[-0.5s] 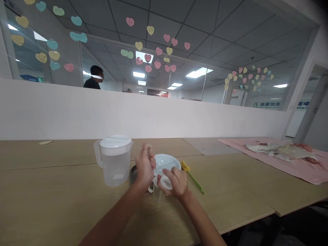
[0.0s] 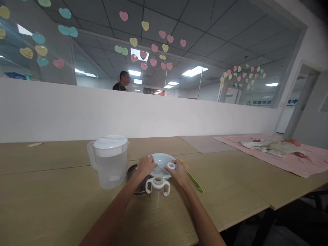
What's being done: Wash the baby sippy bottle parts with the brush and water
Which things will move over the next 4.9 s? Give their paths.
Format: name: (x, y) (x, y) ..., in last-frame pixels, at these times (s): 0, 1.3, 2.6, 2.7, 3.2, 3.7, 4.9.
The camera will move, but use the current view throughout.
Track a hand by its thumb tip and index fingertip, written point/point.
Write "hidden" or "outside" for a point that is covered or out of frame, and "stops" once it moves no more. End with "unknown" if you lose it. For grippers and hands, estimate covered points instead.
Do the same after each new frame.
translucent pitcher with white lid: (111, 163) hidden (135, 142) stops
right hand: (167, 165)/(172, 163) (176, 166)/(175, 165) stops

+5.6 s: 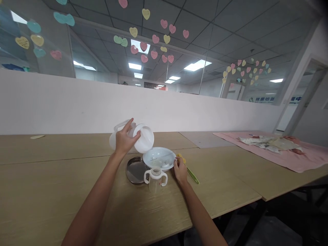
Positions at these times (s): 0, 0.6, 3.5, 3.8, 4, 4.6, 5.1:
translucent pitcher with white lid: (132, 137) (131, 144) (114, 151) stops
yellow sponge brush with green handle: (189, 169) (189, 169) (183, 155) (182, 154) (182, 155) (181, 153) (176, 154)
left hand: (139, 132)/(133, 119) (145, 136)/(141, 119) unknown
right hand: (176, 160)/(175, 159) (176, 160)/(175, 158) (185, 160)/(184, 156) (184, 160)/(183, 158) (184, 160)/(183, 158) (182, 159)/(182, 156) (178, 161)/(177, 156)

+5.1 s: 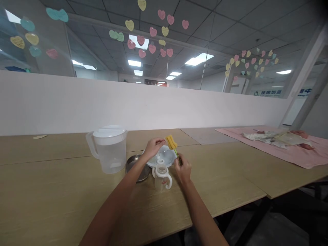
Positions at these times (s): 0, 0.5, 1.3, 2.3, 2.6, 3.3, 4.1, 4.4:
yellow sponge brush with green handle: (176, 152) (176, 152) (174, 154) (177, 148) (173, 151) (171, 155) (177, 159) (177, 158)
thin straw with white weighted end: (160, 148) (157, 147) (141, 149) (131, 168) hidden hidden hidden hidden
clear dome bottle cap: hidden hidden hidden (158, 153) (157, 143) (161, 146) (168, 152) (169, 154)
left hand: (165, 142)/(166, 143) (160, 133)/(161, 138) (147, 141)/(146, 145) (158, 159)/(161, 154) (157, 148)/(158, 140) (163, 148)/(165, 143) (169, 158)/(172, 147) (171, 163)/(176, 152)
right hand: (178, 159)/(177, 154) (178, 159)/(177, 154) (180, 160)/(177, 157) (182, 157)/(181, 151) (180, 159)/(176, 154) (178, 162)/(174, 157) (180, 164)/(177, 162) unknown

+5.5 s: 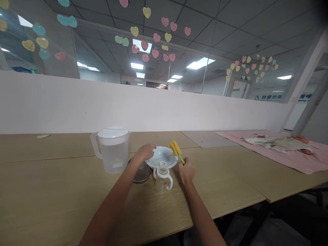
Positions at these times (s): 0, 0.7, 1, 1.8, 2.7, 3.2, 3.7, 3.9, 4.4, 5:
yellow sponge brush with green handle: (180, 156) (178, 158) (176, 157) (173, 161) (175, 159) stops
clear silicone nipple: hidden (161, 144) (162, 145) (163, 152) (163, 147) (165, 149) (164, 150) stops
left hand: (152, 155)/(155, 151) (167, 149)/(167, 139) (166, 147)/(167, 143) (167, 154)/(168, 155) (163, 149)/(164, 146) (165, 152)/(166, 149) (164, 154)/(166, 149) (165, 154)/(166, 149) (165, 155)/(166, 152) (162, 150)/(164, 147)
right hand: (183, 163)/(182, 162) (180, 160)/(179, 163) (178, 160)/(178, 161) (174, 162)/(176, 167) (175, 160)/(177, 166) (175, 161)/(176, 167) (175, 160)/(176, 167) (174, 159)/(175, 167) (172, 160)/(175, 168) (173, 158)/(178, 164)

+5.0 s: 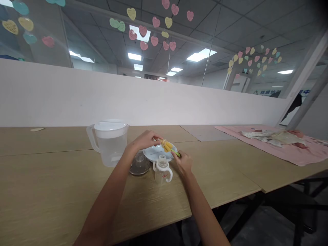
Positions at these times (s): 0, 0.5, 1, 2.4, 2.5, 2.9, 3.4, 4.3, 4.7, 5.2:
white screw collar ring: (162, 157) (162, 157) (162, 157) (162, 157) (162, 157) (162, 157) (162, 157) (162, 154) (166, 135) (157, 135)
yellow sponge brush with green handle: (174, 152) (172, 152) (172, 152) (172, 152) (176, 153) (172, 151) (176, 150) (178, 147) (177, 147) (175, 151)
clear silicone nipple: (162, 141) (160, 142) (160, 141) (155, 136) (163, 141) (157, 138) (143, 158) (143, 162) stops
left hand: (161, 143)/(163, 140) (159, 143)/(161, 141) (158, 140)/(159, 139) (156, 136)/(153, 138) (160, 140)/(160, 142) (157, 136)/(155, 138) (140, 158)/(142, 158) (167, 157)/(161, 160) (168, 141)/(166, 141) (161, 137)/(157, 141)
right hand: (173, 151)/(177, 157) (172, 153)/(177, 159) (173, 152)/(177, 159) (173, 154)/(177, 161) (174, 154)/(177, 161) (173, 153)/(177, 160) (175, 152)/(177, 161) (179, 150)/(179, 159) (178, 149)/(179, 159) (175, 152)/(178, 160)

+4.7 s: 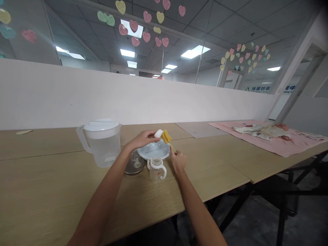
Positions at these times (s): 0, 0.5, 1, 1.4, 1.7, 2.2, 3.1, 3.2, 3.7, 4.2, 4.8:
sippy bottle body with white handles: (156, 169) (156, 169) (156, 169) (156, 169) (156, 169) (156, 169) (143, 137) (141, 138) (154, 146) (149, 142) (154, 142)
white screw collar ring: (159, 134) (150, 134) (147, 127) (155, 136) (132, 154) (137, 165) stops
yellow sponge brush with green handle: (171, 145) (169, 149) (169, 146) (170, 148) (169, 145) (169, 146) (163, 145) (163, 145) (163, 148) (165, 146) hidden
left hand: (160, 140)/(159, 139) (154, 136)/(150, 140) (148, 130)/(147, 132) (150, 142)/(152, 146) (133, 155)/(131, 154) (145, 156)/(140, 156) (146, 138)/(148, 132) (143, 137)/(148, 134) (158, 145)/(161, 145) (149, 141)/(156, 139) (160, 139)/(154, 126)
right hand: (172, 147)/(173, 157) (169, 150)/(172, 157) (170, 148)/(172, 157) (169, 149)/(172, 157) (169, 149)/(171, 156) (170, 148)/(171, 156) (167, 152)/(168, 148) (168, 152)/(168, 147) (166, 153)/(164, 148) (170, 151)/(168, 147) unknown

